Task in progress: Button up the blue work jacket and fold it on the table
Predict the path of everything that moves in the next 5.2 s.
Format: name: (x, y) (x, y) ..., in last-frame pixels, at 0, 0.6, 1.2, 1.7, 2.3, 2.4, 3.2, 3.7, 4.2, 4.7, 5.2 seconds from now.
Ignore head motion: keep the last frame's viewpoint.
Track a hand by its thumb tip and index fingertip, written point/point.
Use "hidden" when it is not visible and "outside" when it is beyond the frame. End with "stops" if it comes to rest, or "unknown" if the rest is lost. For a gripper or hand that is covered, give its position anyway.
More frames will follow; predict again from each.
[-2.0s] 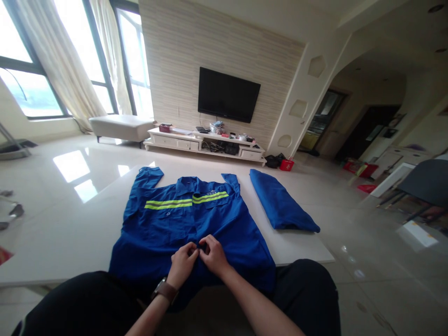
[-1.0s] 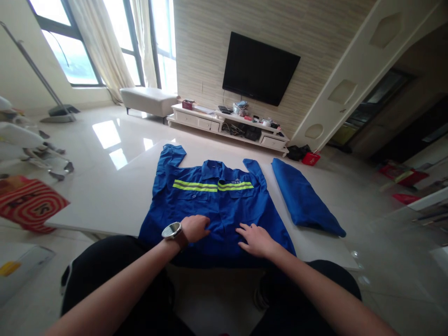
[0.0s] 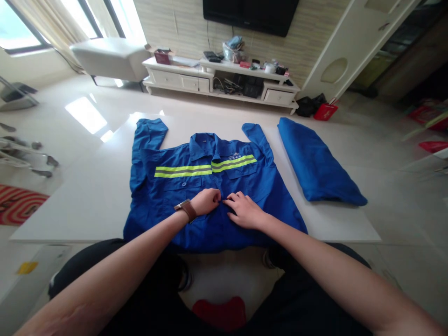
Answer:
left hand: (215, 204)/(219, 203) (213, 203)/(218, 204) (215, 204)/(219, 205) (219, 201)/(219, 205) (220, 204)/(215, 204) (221, 203)/(215, 206) (216, 207)/(216, 212) (217, 208)/(213, 214) (219, 202)/(217, 202) stops
right hand: (228, 214)/(221, 204) (225, 204)/(221, 201) (224, 207)/(221, 205) stops

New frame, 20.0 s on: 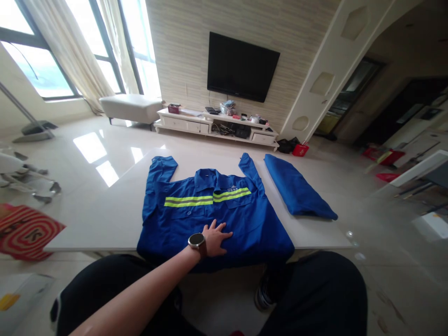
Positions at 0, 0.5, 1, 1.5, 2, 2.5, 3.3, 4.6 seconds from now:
blue work jacket with reflective stripes: (214, 216) (215, 223) (221, 218) (222, 219) (220, 221) stops
left hand: (226, 255)/(234, 234) (210, 214)/(213, 214) (219, 218)/(220, 219) (219, 218)/(223, 214) (217, 219)/(222, 214) (217, 220)/(222, 215) (218, 220)/(221, 217) (220, 220)/(218, 219)

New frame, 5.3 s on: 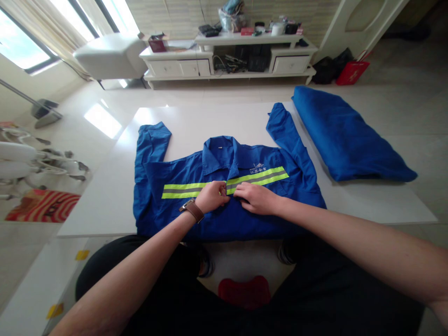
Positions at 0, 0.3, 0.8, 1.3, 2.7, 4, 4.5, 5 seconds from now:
left hand: (228, 199)/(225, 197) (228, 199)/(226, 196) (231, 196)/(227, 190) (229, 194)/(227, 186) (230, 192)/(228, 191) (231, 204)/(228, 182) (230, 203)/(229, 181) (231, 195)/(226, 175)
right hand: (241, 201)/(236, 202) (241, 202)/(237, 202) (242, 204)/(238, 203) (243, 204)/(235, 201) (241, 207)/(233, 204) (292, 153)/(296, 145) (322, 142)/(315, 148) (432, 130)/(421, 127)

